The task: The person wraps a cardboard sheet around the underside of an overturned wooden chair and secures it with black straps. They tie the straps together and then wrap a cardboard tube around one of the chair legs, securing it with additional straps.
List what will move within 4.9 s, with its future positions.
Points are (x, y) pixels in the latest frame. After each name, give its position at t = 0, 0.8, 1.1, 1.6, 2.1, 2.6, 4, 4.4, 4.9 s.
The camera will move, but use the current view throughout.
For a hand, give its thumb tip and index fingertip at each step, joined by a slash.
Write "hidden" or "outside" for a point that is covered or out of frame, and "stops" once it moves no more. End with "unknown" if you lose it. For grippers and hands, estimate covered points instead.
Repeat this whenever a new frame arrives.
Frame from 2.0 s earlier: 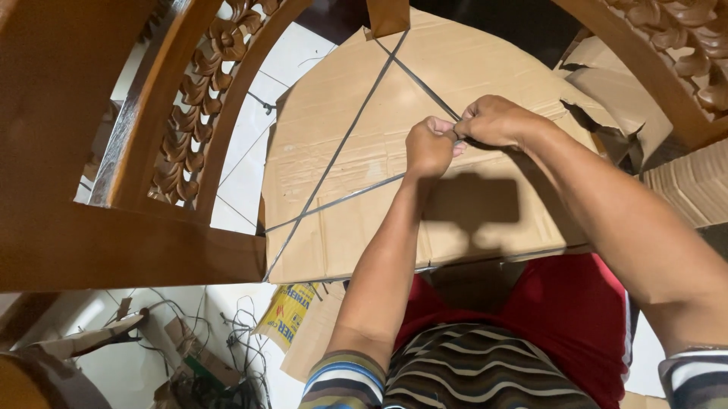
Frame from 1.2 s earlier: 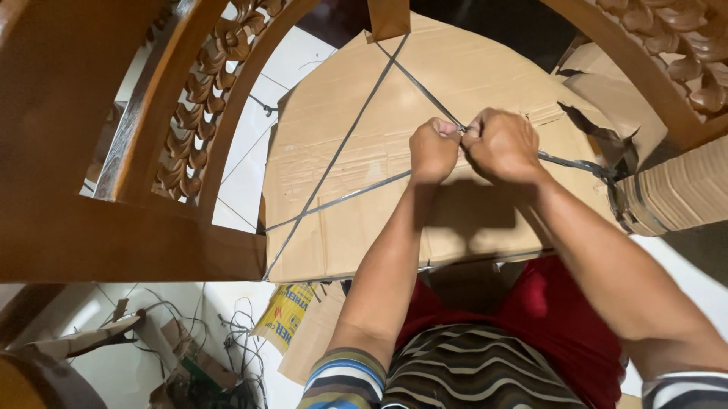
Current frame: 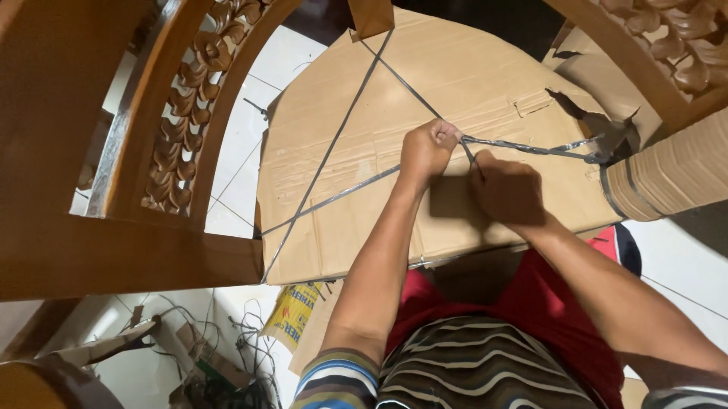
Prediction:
left hand: (455, 139)/(458, 136) (489, 199)/(476, 162) (447, 239)/(418, 196) (373, 192)/(332, 162) (390, 199)/(374, 155) (421, 269)/(429, 212) (434, 270)/(434, 211) (432, 267)/(436, 211) (432, 268)/(420, 216)
right hand: (474, 165)/(490, 177) (510, 167)/(506, 156) (468, 204)/(475, 171) (445, 223)/(458, 180) (443, 222)/(460, 183) (484, 229)/(478, 209) (474, 242)/(469, 213) (477, 242)/(468, 213) (436, 252)/(461, 222)

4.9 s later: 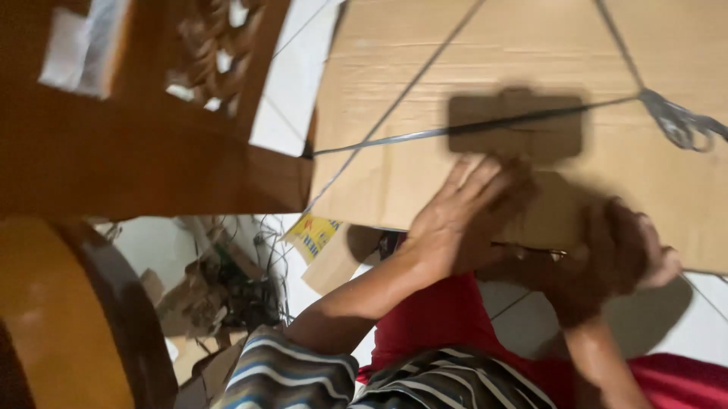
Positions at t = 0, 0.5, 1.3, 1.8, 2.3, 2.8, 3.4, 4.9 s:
curled cardboard piece with yellow print: (312, 234) (312, 234) (312, 234) (312, 234) (312, 234) (312, 234) (312, 234) (297, 299)
left hand: (525, 256)/(536, 186) (502, 289)/(492, 223) (537, 240)/(530, 181) (356, 249)/(361, 253) (265, 188)/(237, 163) (270, 187)/(266, 192) (288, 232)/(273, 228) (276, 328)/(276, 343)
right hand: (551, 244)/(596, 211) (552, 282)/(543, 237) (591, 206)/(600, 183) (565, 219)/(576, 196) (560, 223)/(561, 178) (554, 208)/(573, 167) (585, 201)/(593, 160) (263, 190)/(280, 148)

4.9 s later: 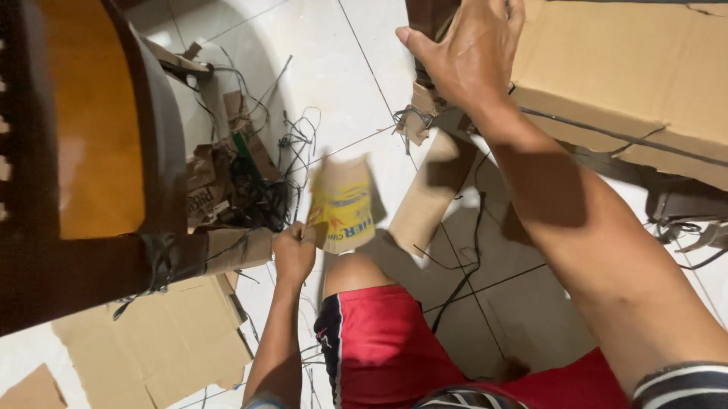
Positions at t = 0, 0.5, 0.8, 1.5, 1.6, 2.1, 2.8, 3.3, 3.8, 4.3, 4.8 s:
curled cardboard piece with yellow print: (344, 204) (412, 233) (443, 240) (384, 200) (381, 169) outside outside outside outside outside outside
left hand: (308, 231)/(303, 246) (378, 270)/(379, 282) (413, 264)/(410, 251) (386, 207)/(377, 179) (389, 187)/(365, 146) outside outside outside outside outside outside
right hand: (401, 31)/outside (441, 225)/(433, 212) (458, 265)/(455, 236) (490, 241)/(452, 214) (444, 243)/(445, 203) outside (458, 39)/outside (439, 57)/outside (442, 61)/(453, 6) (454, 55)/outside (451, 56)/(438, 49)

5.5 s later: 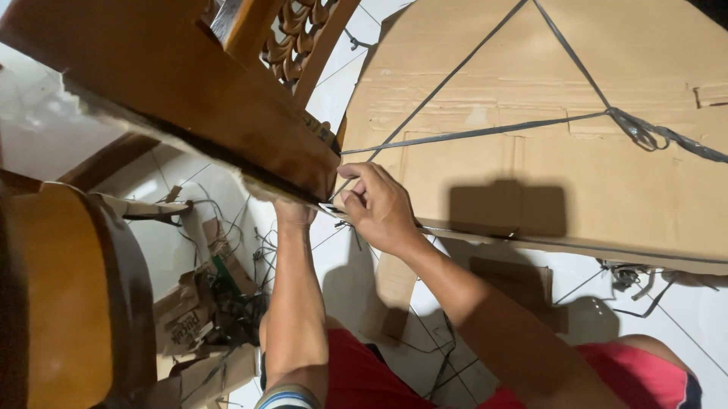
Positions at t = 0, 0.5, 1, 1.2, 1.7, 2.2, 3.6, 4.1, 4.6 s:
curled cardboard piece with yellow print: (193, 148) (196, 139) (185, 141) (191, 125) (209, 104) (216, 109) (215, 131) (229, 144) (225, 146)
left hand: (269, 150)/(297, 124) (283, 187)/(310, 158) (271, 171)/(319, 127) (265, 176)/(316, 130) (337, 185)/(320, 153) (330, 185)/(319, 163) (330, 183)/(320, 183) (336, 187)/(312, 148) (328, 194)/(309, 147)
right hand: (349, 195)/(344, 173) (338, 196)/(331, 182) (321, 219)/(322, 213) (327, 210)/(331, 208) (335, 197)/(339, 186) (340, 195)/(337, 149) (335, 190)/(338, 158) (348, 195)/(336, 154) (343, 160)/(332, 149)

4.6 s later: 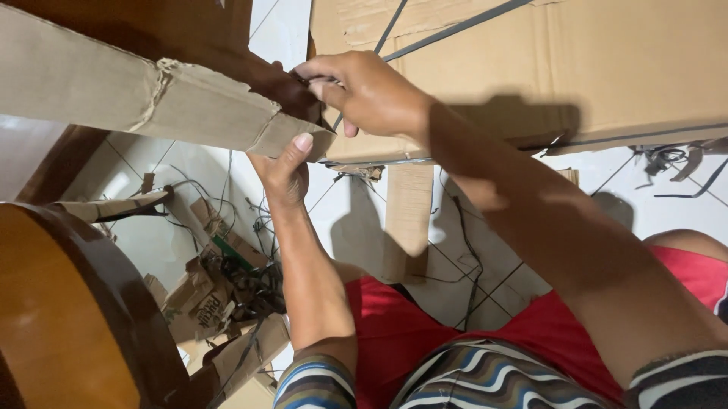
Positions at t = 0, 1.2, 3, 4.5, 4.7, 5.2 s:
curled cardboard piece with yellow print: (148, 97) (134, 112) (226, 121) (170, 55) (172, 41) (181, 52)
short black plastic strap: (477, 264) (477, 264) (457, 230) (406, 112) (351, 102) (351, 120)
left hand: (307, 134)/(265, 76) (304, 134)/(249, 88) (315, 127)/(288, 125) (251, 146)/(279, 85) (260, 105)/(273, 87) (255, 95)/(266, 81)
right hand: (315, 85)/(298, 74) (324, 78)/(317, 79) (428, 235)/(431, 230) (431, 19)/(440, 43) (319, 29)/(320, 37) (314, 63)/(312, 68)

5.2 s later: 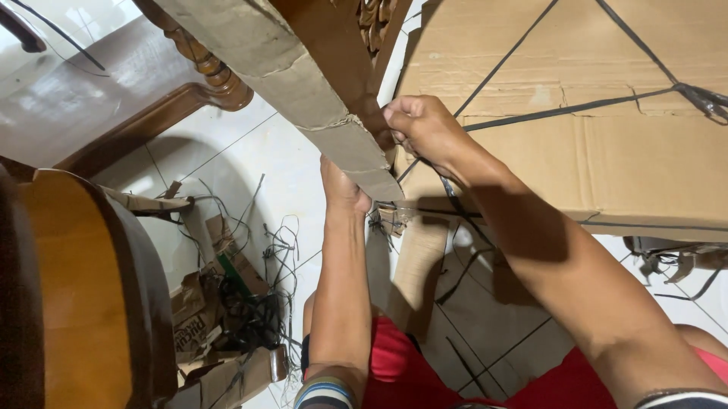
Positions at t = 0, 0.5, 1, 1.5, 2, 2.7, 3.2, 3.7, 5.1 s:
curled cardboard piece with yellow print: (290, 85) (290, 90) (285, 82) (262, 79) (278, 79) (249, 74) (240, 86) (245, 91) (227, 137)
short black plastic strap: (427, 159) (405, 179) (391, 185) (392, 176) (380, 189) (400, 169) (401, 174) (418, 165) (426, 172)
left hand: (334, 130)/(346, 121) (323, 146)/(336, 140) (327, 183)/(348, 188) (349, 217)/(361, 205) (357, 221)/(346, 193) (329, 164)/(337, 131) (338, 163)/(343, 135) (350, 164)/(351, 138) (359, 134)/(353, 115)
right hand: (389, 116)/(386, 119) (398, 207)/(414, 194) (389, 204)/(376, 191) (389, 197)/(381, 183) (364, 213)/(346, 203) (391, 196)/(384, 200) (392, 199)/(385, 203) (418, 181)/(407, 190) (439, 179)/(429, 188)

